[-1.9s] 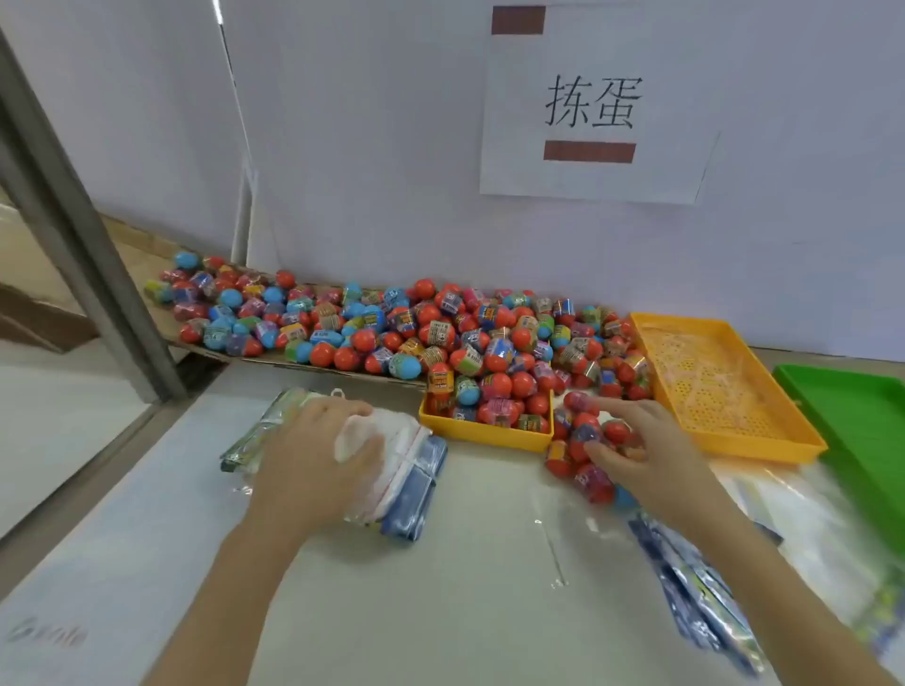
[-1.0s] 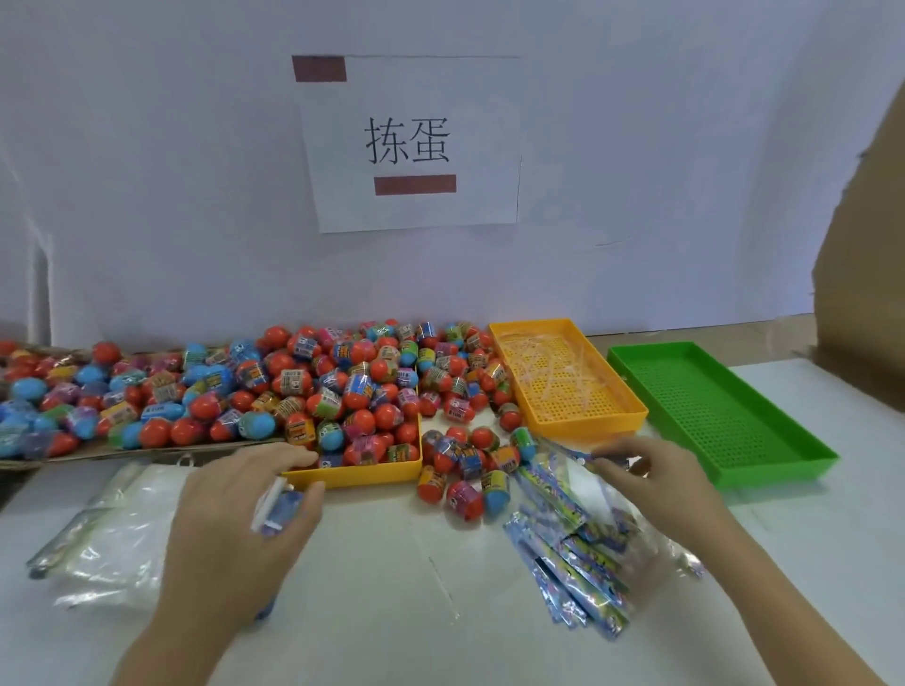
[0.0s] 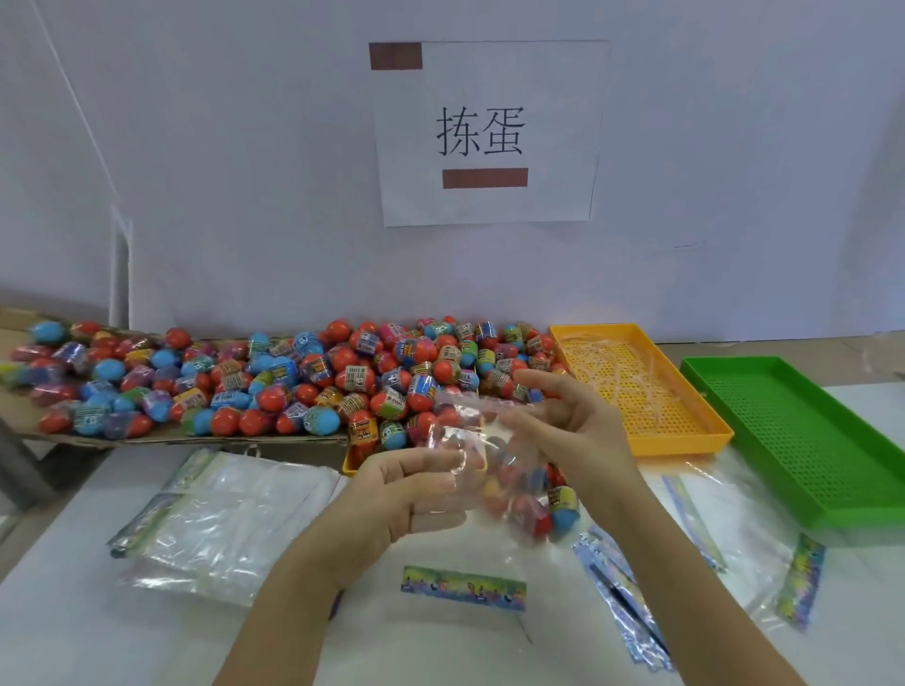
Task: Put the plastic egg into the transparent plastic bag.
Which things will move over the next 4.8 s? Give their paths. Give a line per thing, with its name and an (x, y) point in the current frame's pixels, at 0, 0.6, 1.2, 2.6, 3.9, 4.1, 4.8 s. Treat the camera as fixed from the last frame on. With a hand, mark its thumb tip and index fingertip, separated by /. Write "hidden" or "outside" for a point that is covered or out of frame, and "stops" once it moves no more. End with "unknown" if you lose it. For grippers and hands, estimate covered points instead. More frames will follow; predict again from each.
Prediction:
transparent plastic bag with colorful header: (475, 498) (431, 471) (444, 484) (457, 492) (478, 469) (484, 471) (480, 485)
red plastic egg with pink wrapper: (532, 518) (518, 515) (474, 391) (488, 436) (487, 454) (485, 485) (482, 507)
left hand: (468, 478)/(477, 461) (425, 454)/(422, 445) (457, 479)/(454, 453) (475, 485)/(461, 461) (479, 473)/(471, 449) (476, 468)/(470, 444) (465, 462)/(477, 450)
right hand: (502, 417)/(510, 373) (503, 530)/(517, 498) (459, 404)/(466, 380) (486, 426)/(484, 421) (478, 429)/(493, 388) (478, 446)/(489, 401) (481, 443)/(481, 397)

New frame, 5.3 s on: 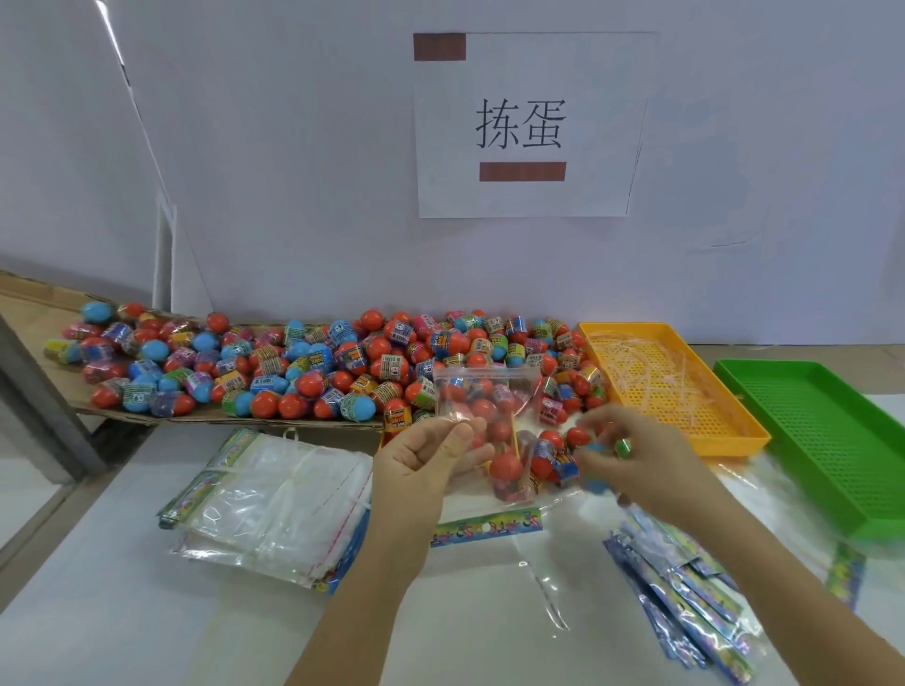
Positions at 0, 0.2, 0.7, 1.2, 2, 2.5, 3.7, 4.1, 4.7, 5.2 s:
transparent plastic bag with colorful header: (488, 453) (493, 455) (496, 469) (500, 463) (495, 461) (493, 440) (486, 422) (495, 435) (499, 446) (502, 453)
red plastic egg with pink wrapper: (506, 474) (512, 482) (510, 480) (511, 476) (518, 485) (515, 464) (501, 445) (509, 451) (516, 468) (493, 489)
blue plastic egg: (595, 468) (573, 373) (511, 406) (503, 433) (480, 450) (472, 454) (467, 454) (478, 461) (486, 476) (490, 495)
red plastic egg with orange wrapper: hidden (603, 469) hidden hidden hidden hidden (599, 385) (515, 367) (499, 387) (515, 402)
left hand: (469, 428)/(476, 419) (484, 438)/(490, 425) (487, 437)/(494, 419) (497, 443)/(494, 404) (501, 450)/(474, 396) (509, 456)/(486, 416) (470, 431)/(471, 411) (477, 431)/(484, 397) (484, 432)/(478, 392) (482, 445)/(491, 418)
right hand: (569, 451)/(572, 429) (578, 371)/(575, 340) (494, 407)/(502, 385) (501, 420)/(494, 414) (506, 420)/(505, 422) (503, 472)/(500, 446) (595, 388)/(594, 372) (518, 349)/(512, 345) (514, 365)/(498, 367) (534, 379)/(506, 381)

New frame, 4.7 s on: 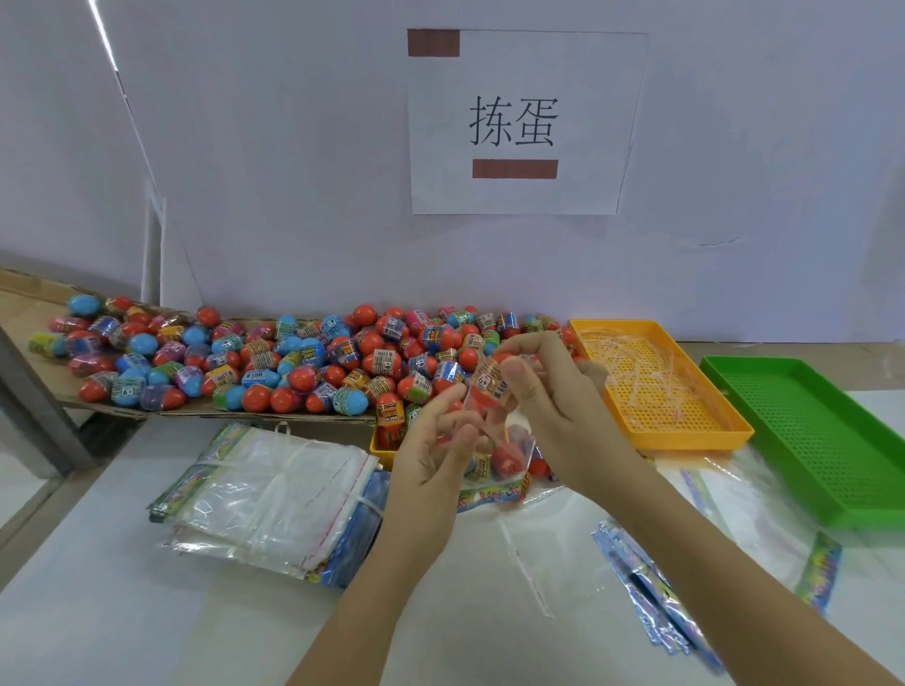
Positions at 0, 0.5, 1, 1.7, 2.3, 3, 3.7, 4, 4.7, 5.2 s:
transparent plastic bag with colorful header: (491, 438) (494, 445) (510, 474) (505, 490) (492, 480) (499, 437) (464, 442) (463, 443) (501, 451) (499, 454)
red plastic egg with pink wrapper: (508, 460) (484, 481) (523, 501) (521, 519) (500, 506) (527, 487) (502, 462) (504, 464) (527, 488) (523, 486)
blue plastic egg: (478, 465) (483, 483) (488, 501) (485, 511) (474, 512) (500, 490) (473, 481) (473, 481) hidden hidden
red plastic egg with orange wrapper: (491, 380) (507, 395) (519, 402) (496, 442) (479, 474) (474, 449) (454, 448) (441, 448) (471, 461) (467, 462)
red plastic egg with blue wrapper: hidden hidden hidden hidden hidden hidden (566, 469) (570, 470) (499, 387) (503, 434)
left hand: (476, 424)/(470, 386) (474, 438)/(483, 411) (488, 444)/(488, 435) (483, 448)/(483, 444) (470, 437)/(483, 435) (511, 460)/(505, 430) (473, 436)/(468, 418) (489, 455)/(475, 430) (520, 469)/(504, 418) (519, 466)/(505, 415)
right hand: (506, 358)/(490, 360) (525, 372)/(498, 375) (533, 382)/(516, 383) (498, 434)/(496, 420) (536, 474)/(549, 428) (494, 454)/(495, 446) (547, 468)/(541, 433) (549, 472)/(552, 436) (498, 395)/(477, 370) (491, 411)/(477, 403)

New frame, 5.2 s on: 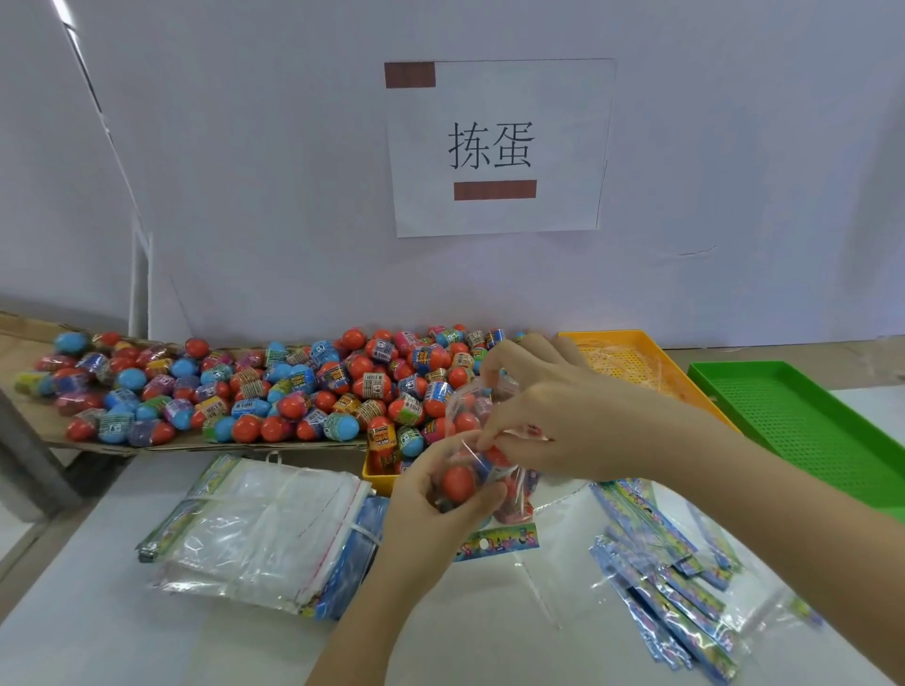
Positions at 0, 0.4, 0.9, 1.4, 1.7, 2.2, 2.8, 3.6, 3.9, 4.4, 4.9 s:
transparent plastic bag with colorful header: (489, 474) (494, 475) (486, 477) (493, 502) (493, 514) (475, 525) (476, 534) (466, 501) (453, 487) (452, 487) (459, 494)
red plastic egg with pink wrapper: (515, 505) (515, 511) (517, 503) (523, 528) (520, 548) (495, 546) (474, 565) (487, 527) (477, 511) (476, 507) (484, 515)
blue plastic egg: hidden hidden (474, 515) (475, 537) (473, 555) (463, 556) (455, 548) (445, 538) (436, 524) (437, 523) (445, 531)
red plastic egg with orange wrapper: (458, 484) (465, 486) (469, 481) (464, 491) (467, 508) (467, 514) (455, 507) (441, 498) (429, 488) (429, 486) (438, 493)
red plastic egg with blue wrapper: (492, 454) (496, 454) (500, 455) (508, 475) (510, 494) (499, 503) (493, 521) (479, 473) (464, 460) (462, 459) (472, 466)
left hand: (511, 485)/(493, 434) (513, 491)/(505, 446) (478, 457)/(494, 432) (443, 440)/(453, 432) (449, 444)/(460, 424) (453, 451)/(466, 430) (471, 462)/(483, 448) (414, 439)/(424, 421) (397, 436)/(405, 416) (395, 438)/(400, 419) (403, 442)/(413, 424)
right hand: (478, 432)/(465, 423) (487, 464)/(493, 459) (492, 443)/(489, 426) (502, 458)/(505, 457) (521, 424)/(522, 396) (459, 433)/(452, 419) (473, 433)/(467, 443) (659, 333)/(647, 346) (666, 382)/(660, 375) (685, 379)/(677, 386) (752, 434)/(722, 448)

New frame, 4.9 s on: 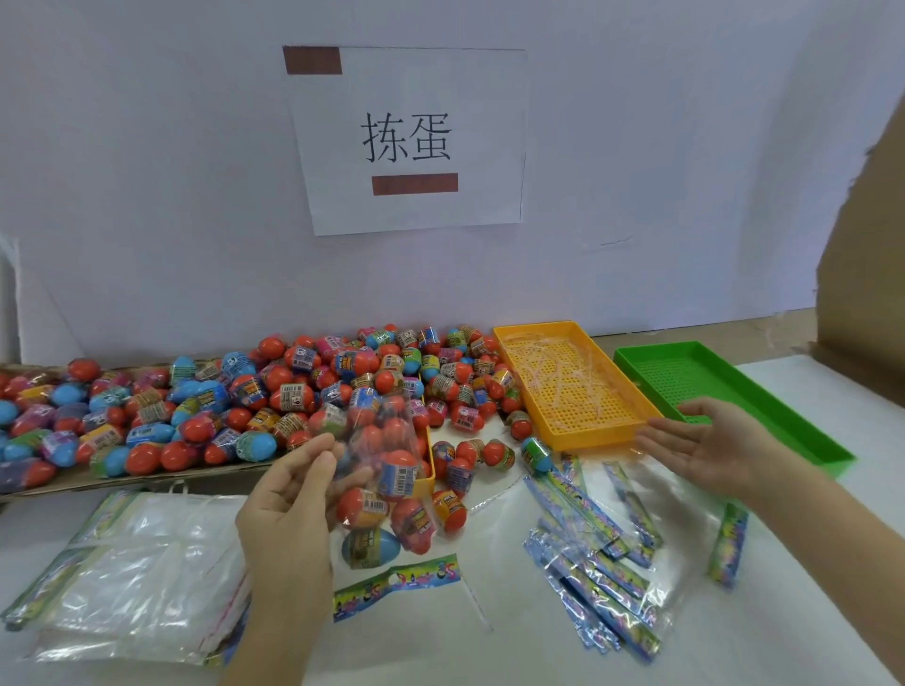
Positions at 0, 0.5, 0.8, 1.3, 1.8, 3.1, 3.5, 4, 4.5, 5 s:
transparent plastic bag with colorful header: (385, 506) (385, 507) (388, 507) (389, 501) (396, 509) (410, 507) (409, 514) (405, 527) (402, 516) (396, 495)
red plastic egg with pink wrapper: (412, 525) (412, 525) (413, 526) (413, 522) (424, 526) (437, 512) (436, 509) (431, 518) (431, 517) (421, 493)
blue plastic egg: (371, 547) (371, 548) (372, 548) (373, 544) (383, 545) (392, 532) (385, 534) (379, 547) (379, 544) (375, 524)
red plastic egg with orange wrapper: (362, 508) (362, 508) (364, 509) (364, 506) (373, 504) (387, 489) (375, 493) (366, 504) (373, 497) (353, 483)
red plastic egg with blue wrapper: (397, 475) (398, 475) (396, 477) (396, 473) (404, 478) (417, 466) (409, 460) (409, 471) (406, 471) (405, 458)
left hand: (322, 457)/(330, 437) (323, 455)/(333, 437) (329, 454)/(335, 433) (328, 460)/(334, 440) (359, 458)/(341, 434) (374, 475)/(368, 424) (364, 478)/(349, 480) (340, 486)/(337, 494) (378, 538)/(339, 500) (386, 512)/(351, 473)
right hand: (668, 414)/(643, 429) (694, 367)/(676, 344) (629, 312)/(606, 318) (578, 294)/(566, 298) (385, 467)/(383, 469) (419, 453)/(421, 448) (429, 452)/(421, 439) (456, 400)/(410, 444) (427, 443)/(418, 464) (464, 448)/(462, 428)

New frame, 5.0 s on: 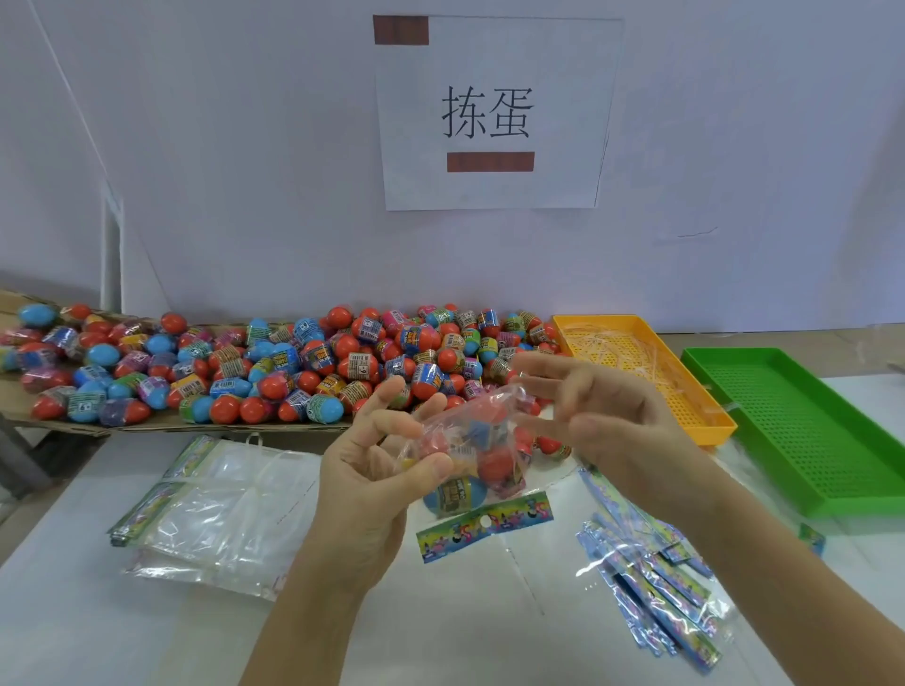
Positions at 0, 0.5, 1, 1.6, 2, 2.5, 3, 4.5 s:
transparent plastic bag with colorful header: (477, 470) (478, 471) (493, 469) (513, 460) (496, 483) (478, 481) (471, 474) (487, 495)
red plastic egg with pink wrapper: (502, 471) (500, 478) (515, 475) (517, 491) (519, 501) (492, 493) (490, 487) (510, 506)
blue plastic egg: (455, 495) (456, 492) (468, 483) (507, 486) (475, 499) (453, 500) (455, 494) (457, 505)
red plastic egg with orange wrapper: (436, 453) (449, 446) (463, 443) (475, 448) (465, 457) (439, 450) (437, 447) (458, 456)
red plastic egg with blue wrapper: (488, 434) (491, 428) (506, 426) (522, 434) (513, 441) (490, 444) (493, 442) (509, 450)
left hand: (472, 484)/(430, 443) (461, 442)/(442, 402) (436, 430)/(437, 406) (450, 438)/(463, 450) (425, 421)/(446, 430) (471, 438)/(472, 434) (473, 442)/(461, 431) (429, 418)/(472, 439)
right hand: (546, 432)/(545, 411) (470, 440)/(458, 418) (501, 447)/(496, 430) (514, 468)/(509, 406) (499, 479)/(495, 438) (490, 443)/(516, 447) (532, 422)/(529, 436) (531, 472)/(493, 441)

